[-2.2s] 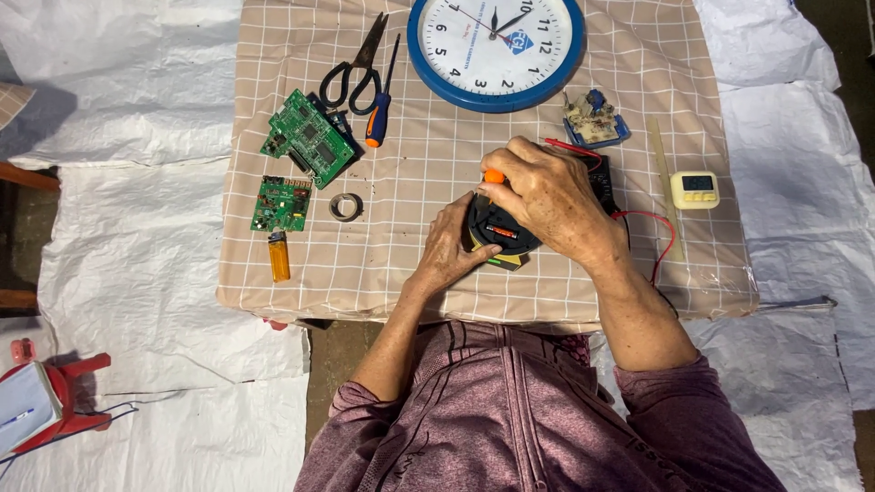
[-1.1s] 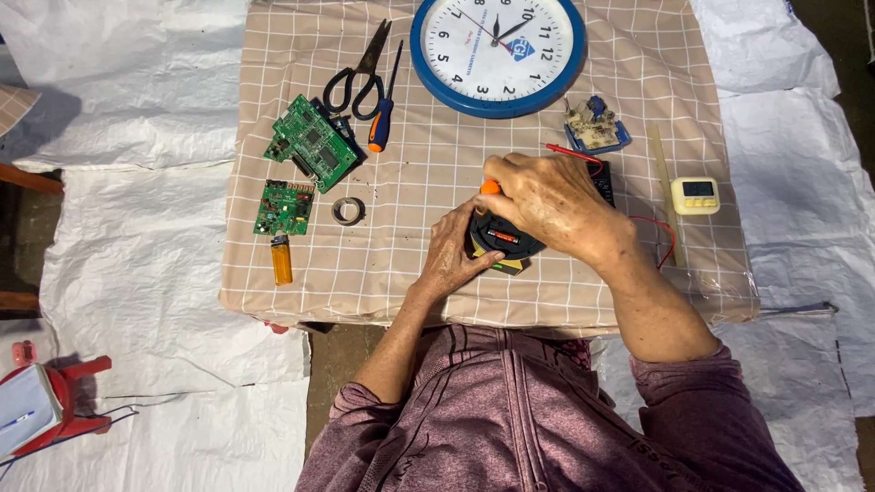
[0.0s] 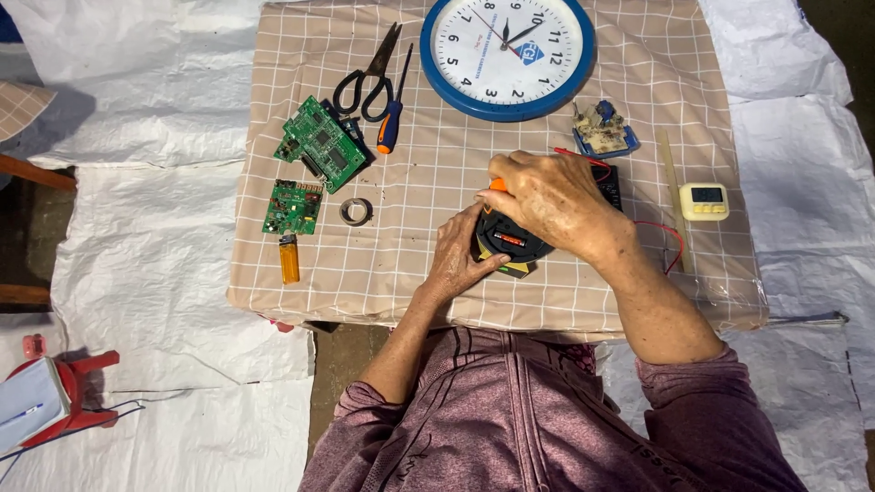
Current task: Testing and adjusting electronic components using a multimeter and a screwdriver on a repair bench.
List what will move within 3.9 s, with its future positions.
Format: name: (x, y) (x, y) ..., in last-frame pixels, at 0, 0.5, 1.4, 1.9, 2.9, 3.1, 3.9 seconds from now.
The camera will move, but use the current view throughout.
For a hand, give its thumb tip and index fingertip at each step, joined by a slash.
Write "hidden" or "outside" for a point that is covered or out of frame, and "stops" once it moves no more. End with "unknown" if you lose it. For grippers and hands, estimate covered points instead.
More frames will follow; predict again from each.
left hand: (509, 262)/(484, 204) (509, 261)/(486, 205) (509, 262)/(485, 203) (510, 260)/(484, 201) (509, 261)/(485, 204) (508, 262)/(484, 205) (490, 214)/(497, 187)
right hand: (488, 191)/(498, 181) (498, 198)/(491, 180) (491, 201)/(491, 188) (496, 203)/(498, 190) (491, 213)/(487, 193) (484, 197)/(495, 185) (476, 205)/(488, 178)

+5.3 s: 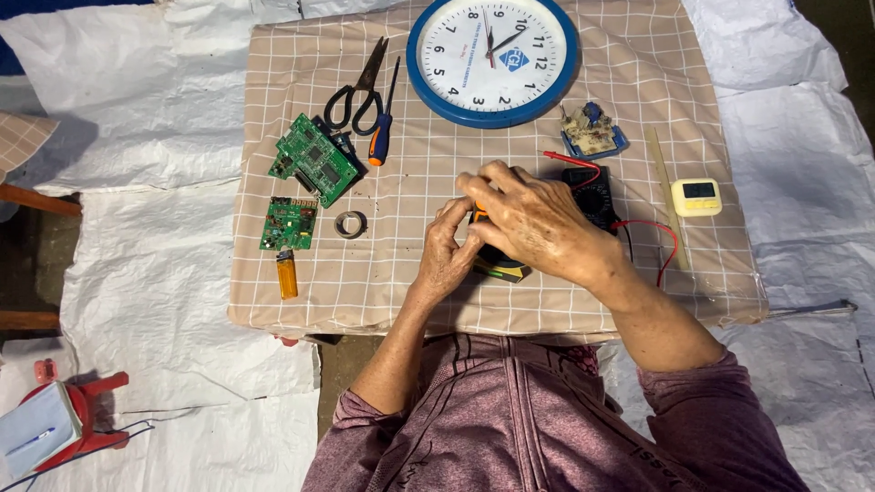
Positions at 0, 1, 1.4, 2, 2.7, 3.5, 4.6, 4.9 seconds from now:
right hand: (474, 225)/(473, 194) (487, 212)/(483, 202) (483, 210)/(488, 199) (486, 207)/(487, 197) (498, 208)/(478, 197) (502, 210)/(479, 204) (481, 218)/(483, 185) (488, 207)/(493, 195)

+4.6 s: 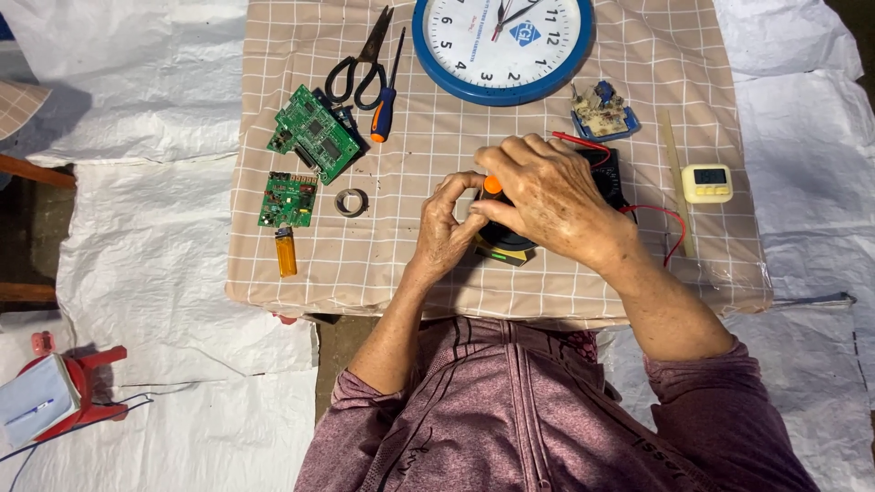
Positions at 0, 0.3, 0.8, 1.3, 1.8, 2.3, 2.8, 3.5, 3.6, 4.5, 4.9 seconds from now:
screwdriver with orange-capped dark handle: (491, 189) (488, 184) (488, 183) (487, 182) (483, 194) (485, 194) (490, 188) (503, 176) (508, 168) (499, 186) (498, 188)
left hand: (494, 204)/(492, 190) (494, 203)/(485, 186) (495, 204)/(485, 187) (494, 204)/(489, 184) (494, 203)/(493, 189) (491, 204)/(494, 193) (493, 207)/(489, 194) (464, 193)/(476, 180) (455, 191)/(466, 180) (492, 241)/(472, 194) (495, 239)/(482, 194)
right hand: (484, 200)/(488, 165) (492, 188)/(498, 176) (486, 187)/(495, 174) (487, 187)/(495, 173) (491, 194)/(486, 182) (492, 192)/(487, 183) (479, 196)/(493, 178) (496, 185)/(497, 165) (500, 178)/(502, 156) (493, 194)/(490, 172) (491, 196)/(486, 166)

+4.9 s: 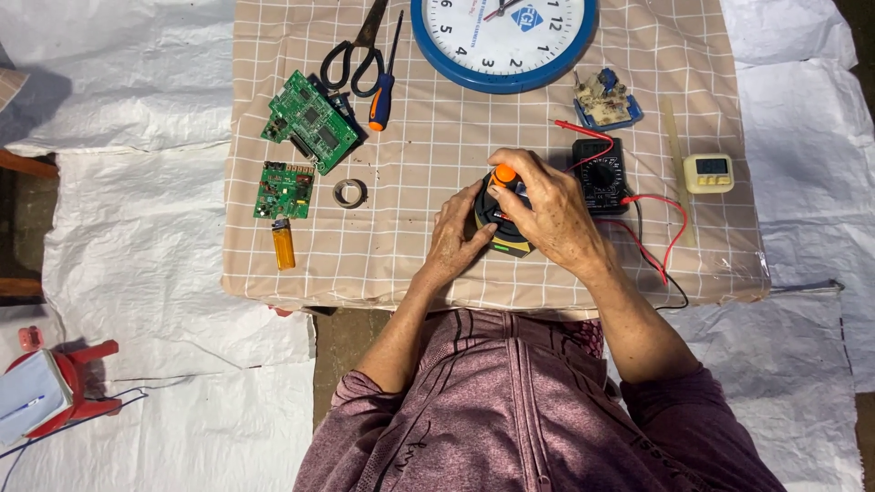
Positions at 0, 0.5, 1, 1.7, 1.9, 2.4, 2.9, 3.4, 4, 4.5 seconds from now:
screwdriver with orange-capped dark handle: (503, 179) (497, 183) (497, 183) (499, 190) (496, 193) (490, 190) (493, 179) (483, 182) stops
left hand: (496, 230)/(482, 184) (490, 225)/(479, 182) (490, 224)/(480, 182) (488, 222)/(480, 185) (489, 223)/(480, 187) (491, 225)/(481, 191) (491, 226)/(480, 185) (490, 231)/(479, 193) (477, 198)/(485, 155) (503, 190)/(498, 183)
right hand: (495, 188)/(490, 157) (484, 188)/(485, 159) (496, 191)/(485, 159) (501, 189)/(479, 161) (503, 185)/(486, 164) (490, 183)/(493, 172) (493, 184)/(508, 171) (484, 187)/(513, 176) (470, 183)/(491, 158) (483, 175)/(489, 166)

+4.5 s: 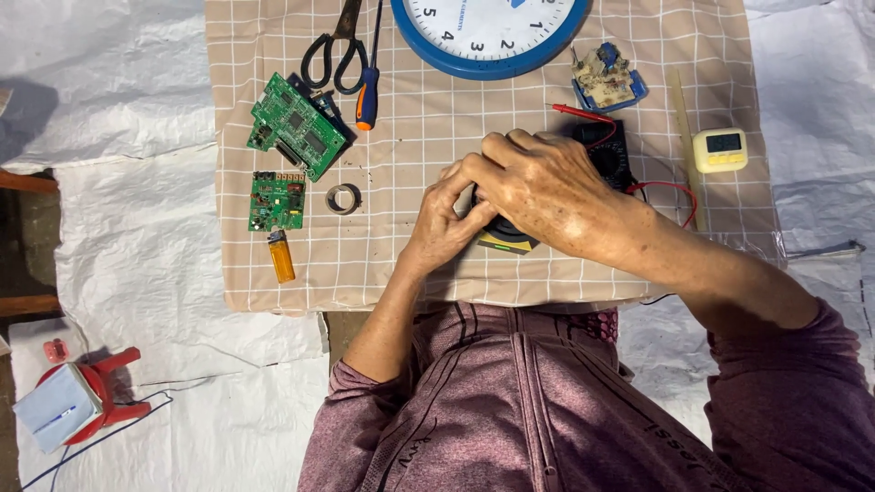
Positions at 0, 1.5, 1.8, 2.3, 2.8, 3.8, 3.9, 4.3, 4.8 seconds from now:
right hand: (482, 183)/(487, 175) (486, 186)/(497, 177) (473, 183)/(505, 168) (472, 181)/(508, 166) (476, 184)/(500, 167) (480, 184)/(500, 171) (480, 188)/(496, 178) (484, 198)/(483, 174) (472, 198)/(481, 180)

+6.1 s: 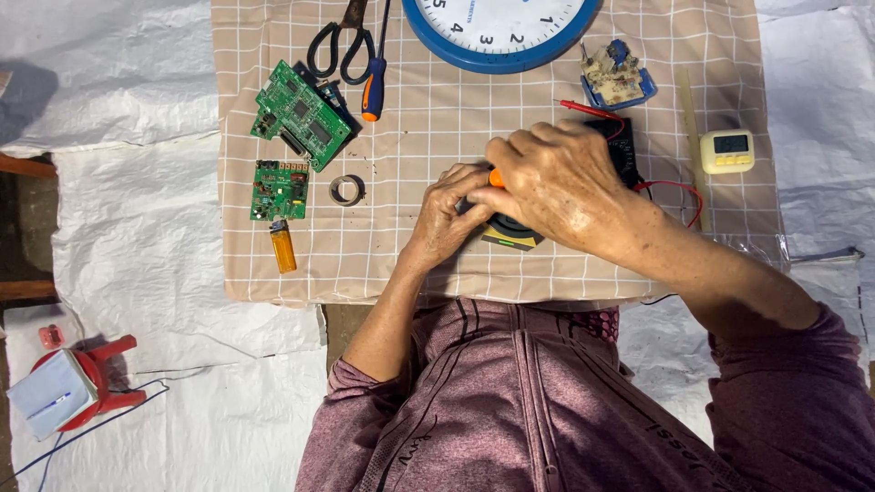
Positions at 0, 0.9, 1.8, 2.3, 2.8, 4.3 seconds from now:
screwdriver with orange-capped dark handle: (496, 180) (495, 184) (494, 180) (500, 180) (505, 173) (504, 154)
left hand: (501, 201)/(505, 188) (503, 200)/(503, 188) (496, 197)/(503, 183) (484, 211)/(494, 175) (453, 219)/(465, 190) (486, 207)/(481, 193)
right hand: (486, 185)/(513, 165) (489, 193)/(503, 166) (489, 193)/(496, 133) (486, 189)/(483, 165) (491, 180)/(489, 158) (498, 143)/(503, 127)

